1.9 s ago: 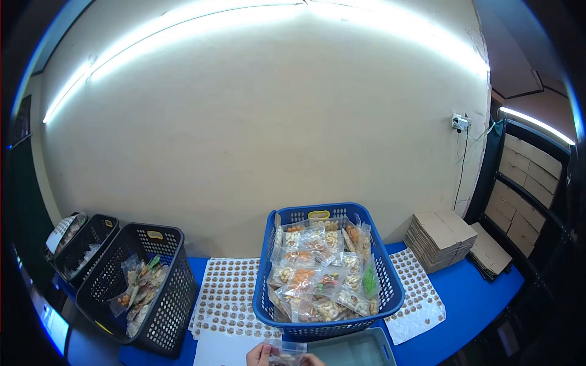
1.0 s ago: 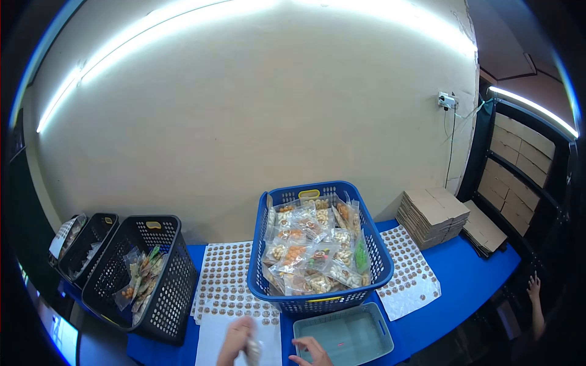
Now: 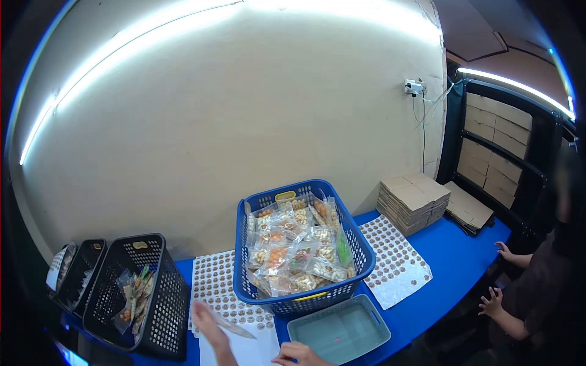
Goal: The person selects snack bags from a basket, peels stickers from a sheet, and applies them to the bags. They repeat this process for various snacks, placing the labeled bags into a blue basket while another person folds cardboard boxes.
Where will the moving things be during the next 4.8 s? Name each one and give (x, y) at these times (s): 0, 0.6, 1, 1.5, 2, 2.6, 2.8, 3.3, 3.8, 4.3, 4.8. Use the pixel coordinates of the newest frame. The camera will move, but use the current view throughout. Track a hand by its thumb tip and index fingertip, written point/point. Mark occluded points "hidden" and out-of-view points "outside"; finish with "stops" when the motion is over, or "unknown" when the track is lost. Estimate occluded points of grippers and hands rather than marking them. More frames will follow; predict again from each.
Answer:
clear bag of white snacks: (229, 326) (272, 354) (280, 326) (260, 327) (294, 265) (295, 277) stops
clear bag of white snacks: hidden hidden hidden hidden hidden (125, 337) (125, 337) (125, 337) (125, 337) (137, 338) (112, 310)
left hand: (197, 305)/(204, 305) (248, 319)/(264, 321) (259, 332)/(274, 332) (250, 339)/(255, 334) (212, 338)/(217, 331) (168, 335)/(171, 331) (131, 329)/(133, 327) (106, 281)/(108, 281) (154, 332)/(154, 330) (152, 344)/(150, 340) (113, 303)/(109, 299)
right hand: (276, 363)/(285, 361) (293, 356)/(293, 358) (293, 340)/(294, 344) (268, 347)/(268, 350) (270, 303)/(258, 303) (270, 339)/(270, 344) (268, 343)/(269, 349) (259, 337)/(259, 344) (230, 342)/(231, 346) (229, 350)/(231, 351) (227, 356)/(229, 356)

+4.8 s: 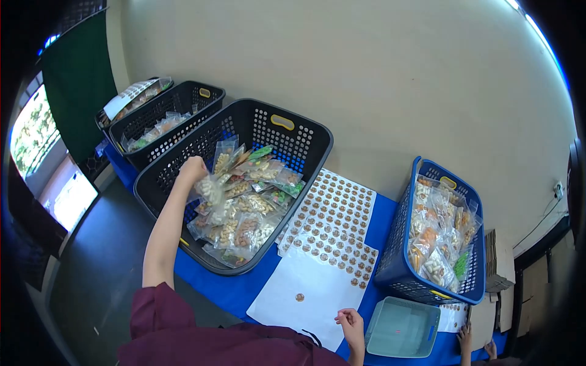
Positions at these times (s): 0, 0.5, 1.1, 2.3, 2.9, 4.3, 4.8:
clear bag of white snacks: (210, 191) (368, 299) (341, 291) (286, 224) (288, 219) (364, 277) (372, 285)
small round brown sticker: (354, 282) (354, 282) (354, 282) (354, 282) (355, 281) (340, 287) (340, 291)
left hand: (207, 175)/(202, 167) (316, 294)/(311, 278) (318, 299)/(313, 285) (247, 224)/(253, 216) (251, 224)/(255, 213) (328, 281)/(332, 275) (337, 293)/(337, 280)
right hand: (340, 314)/(339, 313) (324, 308)/(324, 297) (323, 311)/(325, 298) (346, 288)/(357, 282) (347, 290)/(358, 282) (345, 291)/(352, 283) (344, 297)/(355, 291)

